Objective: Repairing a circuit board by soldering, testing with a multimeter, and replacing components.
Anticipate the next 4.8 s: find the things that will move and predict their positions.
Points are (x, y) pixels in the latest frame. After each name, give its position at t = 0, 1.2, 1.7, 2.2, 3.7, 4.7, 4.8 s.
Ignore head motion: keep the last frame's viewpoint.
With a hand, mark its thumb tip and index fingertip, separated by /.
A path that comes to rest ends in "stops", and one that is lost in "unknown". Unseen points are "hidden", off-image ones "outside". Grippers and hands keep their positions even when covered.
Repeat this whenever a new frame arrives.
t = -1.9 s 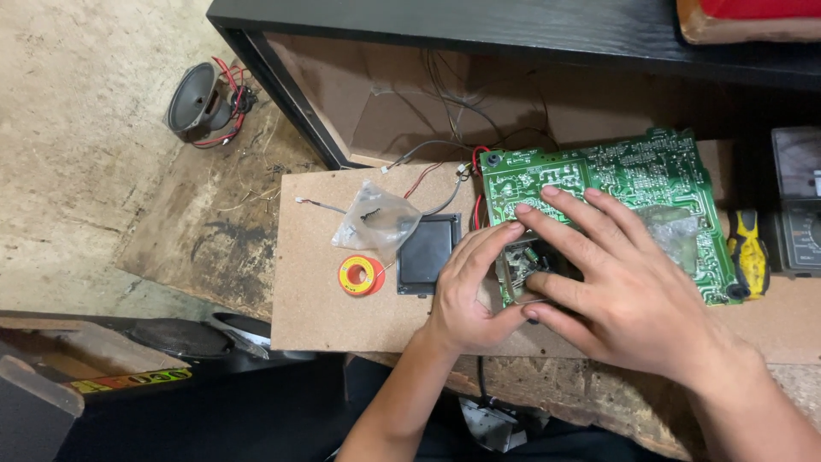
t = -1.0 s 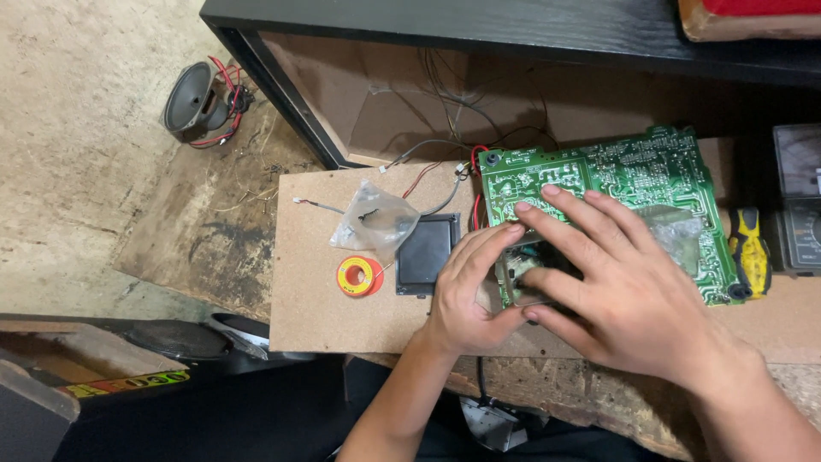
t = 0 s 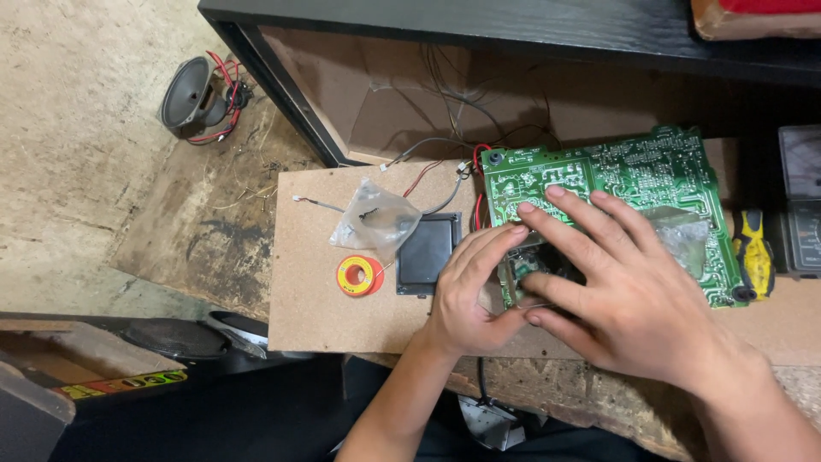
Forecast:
right hand: (525, 317)/(532, 284) (526, 317)/(531, 290) (526, 315)/(532, 286) (526, 317)/(537, 276) (531, 316)/(537, 284) (533, 315)/(557, 284) (530, 315)/(536, 257)

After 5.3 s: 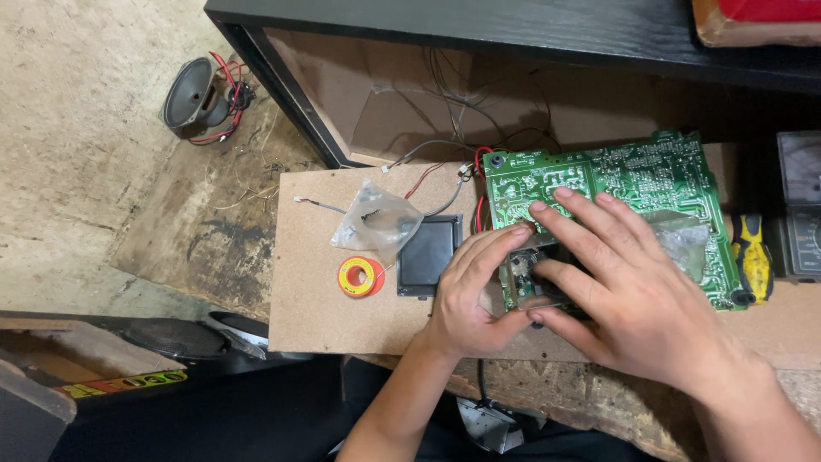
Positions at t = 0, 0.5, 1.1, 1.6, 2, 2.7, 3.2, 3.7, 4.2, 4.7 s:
clear plastic compartment box of electronic components: (581, 262) (581, 262) (581, 264) (580, 262) (585, 258) (603, 257) stops
small crumpled clear plastic bag: (677, 240) (677, 240) (677, 240) (677, 240) (707, 230) (759, 212) (757, 199) (765, 203) (773, 175) (731, 175)
right hand: (531, 318)/(538, 270) (531, 317)/(534, 274) (530, 318)/(524, 275) (536, 328)/(549, 264) (646, 265)/(648, 210) (773, 195)/(803, 181) (765, 183)/(787, 167) (783, 177)/(778, 184) (788, 181)/(805, 170) (766, 227)/(729, 220)

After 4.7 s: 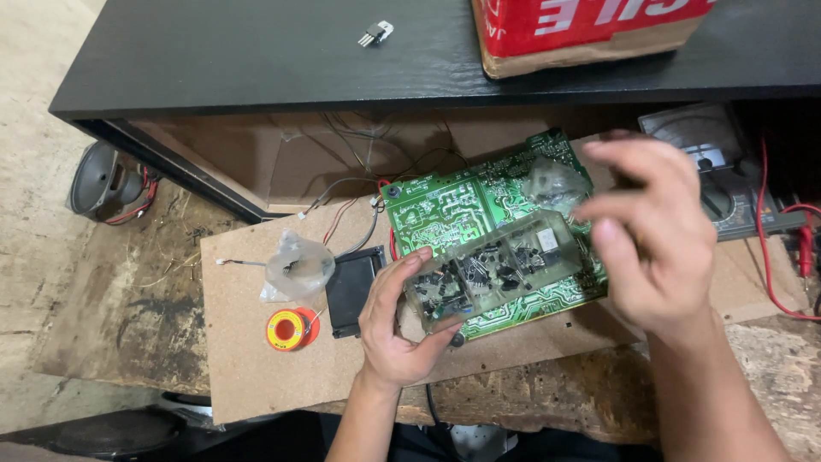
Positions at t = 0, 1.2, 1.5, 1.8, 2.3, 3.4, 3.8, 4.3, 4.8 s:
right hand: (599, 221)/(578, 216) (568, 266)/(540, 254) (556, 263)/(535, 249) (555, 265)/(536, 248) (567, 268)/(537, 250) (565, 268)/(538, 248) (644, 245)/(589, 203) (581, 301)/(554, 242) (510, 317)/(494, 285)

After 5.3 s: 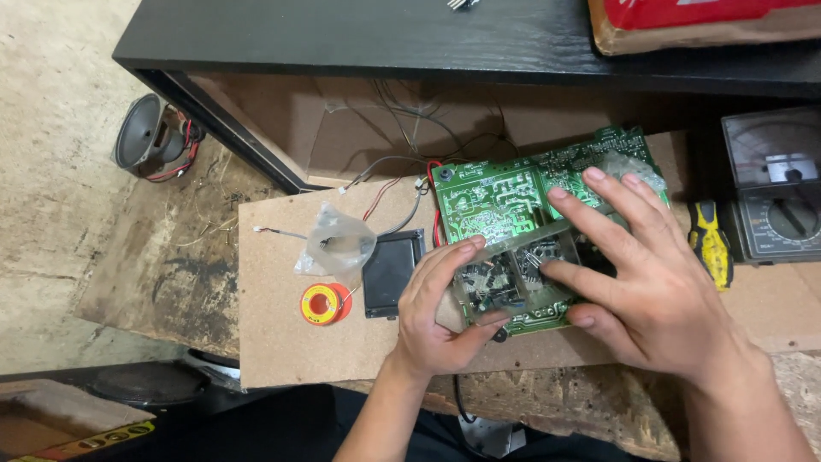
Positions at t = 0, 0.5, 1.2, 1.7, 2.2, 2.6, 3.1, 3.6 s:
right hand: (574, 319)/(547, 269) (553, 329)/(532, 283) (565, 292)/(564, 283) (555, 299)/(559, 280) (556, 299)/(546, 281) (548, 288)/(540, 260) (544, 286)/(535, 273) (557, 271)/(551, 276)

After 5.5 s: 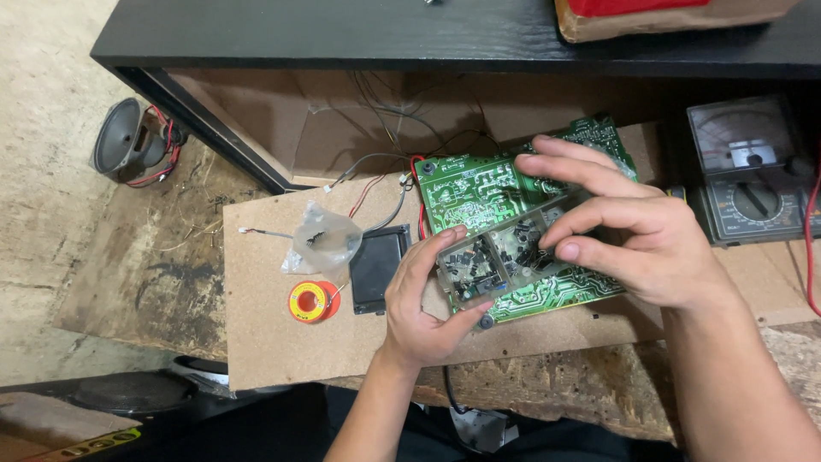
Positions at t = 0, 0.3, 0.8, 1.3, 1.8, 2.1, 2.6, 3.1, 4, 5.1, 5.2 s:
right hand: (557, 250)/(544, 248) (557, 251)/(541, 246) (539, 247)/(521, 240) (518, 279)/(509, 255) (527, 269)/(526, 262) (534, 253)/(541, 253) (521, 272)/(513, 259) (526, 264)/(522, 254) (521, 281)/(516, 277) (534, 272)/(529, 269) (526, 276)/(525, 275)

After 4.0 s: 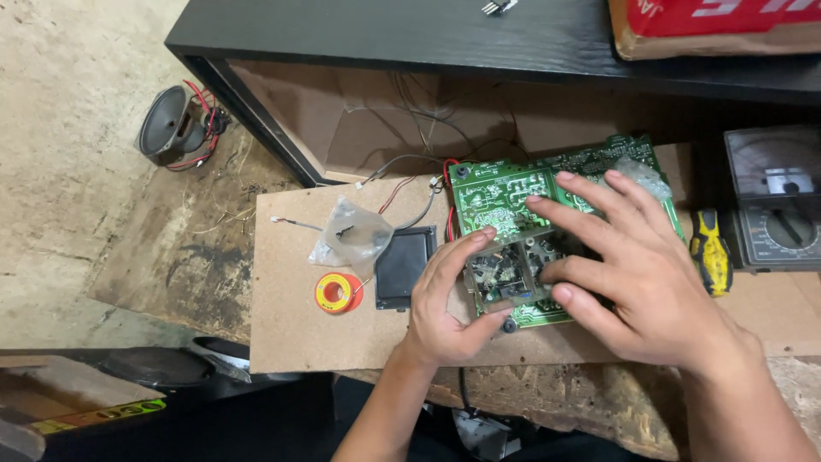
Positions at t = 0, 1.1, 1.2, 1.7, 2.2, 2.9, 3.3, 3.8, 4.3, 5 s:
right hand: (553, 286)/(546, 282) (568, 277)/(559, 276) (558, 281)/(554, 281) (568, 275)/(550, 258) (560, 279)/(552, 262) (561, 286)/(548, 269) (566, 289)/(552, 277) (557, 292)/(542, 272) (561, 282)/(571, 277) (556, 296)/(542, 284)

